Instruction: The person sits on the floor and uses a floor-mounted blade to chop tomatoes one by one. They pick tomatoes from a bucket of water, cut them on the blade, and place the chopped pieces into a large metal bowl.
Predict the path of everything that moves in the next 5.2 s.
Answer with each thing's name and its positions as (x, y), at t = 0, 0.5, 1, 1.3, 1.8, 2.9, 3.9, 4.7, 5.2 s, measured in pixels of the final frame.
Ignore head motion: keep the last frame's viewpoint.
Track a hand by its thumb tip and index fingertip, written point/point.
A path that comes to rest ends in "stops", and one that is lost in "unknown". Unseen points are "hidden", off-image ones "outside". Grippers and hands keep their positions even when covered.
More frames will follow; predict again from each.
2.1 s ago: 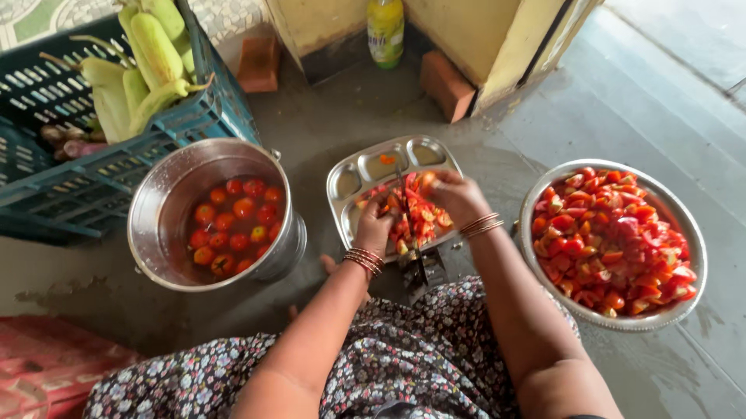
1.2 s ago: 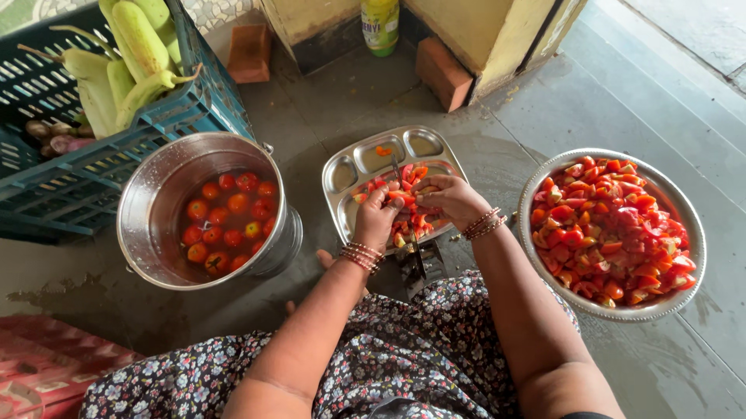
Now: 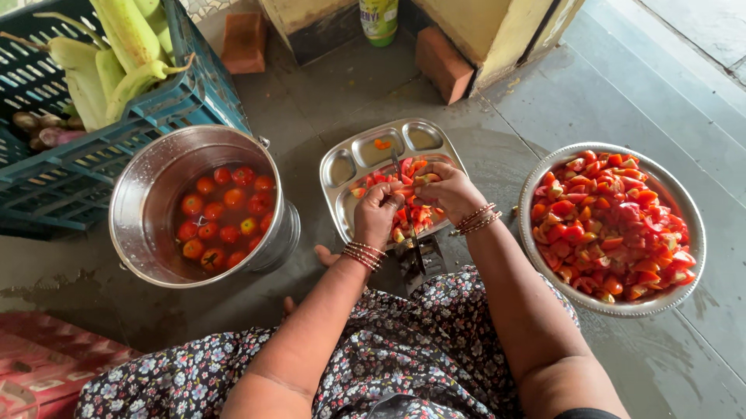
cut red tomato: (403, 190) (403, 197) (403, 191) (404, 192) (382, 197) (400, 210) (391, 199) (404, 183) (383, 186)
left hand: (402, 196)/(400, 186) (396, 203)/(397, 191) (404, 192)/(401, 188) (404, 194)/(401, 193) (397, 199)/(391, 183) (395, 197)/(401, 192) (392, 194)/(391, 191) (399, 188)/(400, 177) (387, 193)/(387, 188)
right hand: (419, 189)/(415, 174) (418, 195)/(416, 186) (414, 188)/(412, 185) (413, 193)/(412, 190) (433, 183)/(419, 171) (406, 196)/(405, 195) (415, 185)/(409, 186) (430, 171)/(420, 175) (420, 175)/(417, 177)

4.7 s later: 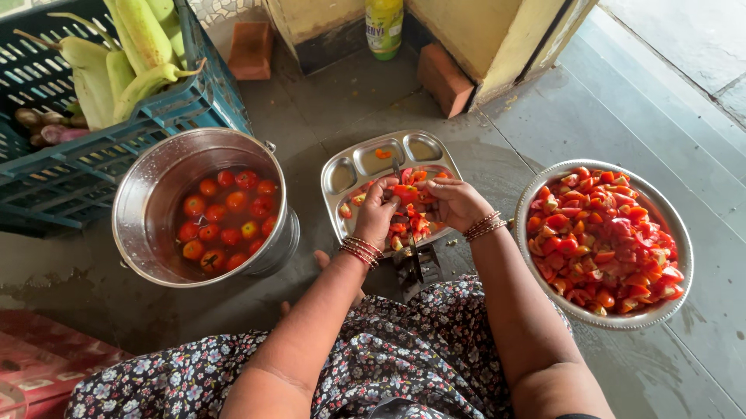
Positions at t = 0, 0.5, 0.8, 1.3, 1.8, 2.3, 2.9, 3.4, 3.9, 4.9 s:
cut red tomato: (404, 192) (383, 194) (404, 194) (405, 209) (420, 244) (393, 210) (398, 193) (379, 206) (400, 198) hidden
left hand: (399, 196)/(401, 186) (387, 201)/(387, 196) (399, 196)/(402, 196) (402, 207)/(399, 213) (422, 223)/(429, 230) (391, 214)/(395, 200) (402, 195)/(397, 184) (386, 212)/(388, 197) (399, 201)/(399, 196) (293, 181)/(299, 169)
right hand: (430, 181)/(420, 184) (420, 184)/(417, 187) (412, 185)/(411, 188) (407, 192)/(407, 199) (441, 181)/(440, 187) (422, 196)/(418, 193) (410, 195)/(409, 195) (431, 218)/(431, 216) (415, 201)/(411, 193) (448, 183)/(441, 174)

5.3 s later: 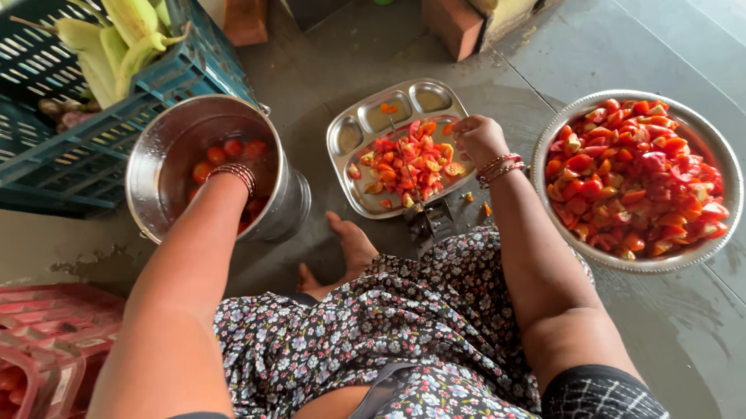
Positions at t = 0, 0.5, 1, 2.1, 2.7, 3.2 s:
whole red tomato: hidden (225, 174) (199, 153) (407, 147) (413, 179) (395, 177)
left hand: (274, 163)/(259, 155) (239, 187)/(224, 167) (223, 154)/(210, 150) (406, 154)/(403, 146) (411, 171)/(406, 172) (388, 163)/(398, 162)
right hand: (459, 139)/(453, 131) (451, 137)/(449, 134) (450, 139)/(446, 135) (419, 137)/(412, 137) (421, 157)/(416, 161) (414, 156)/(410, 150)

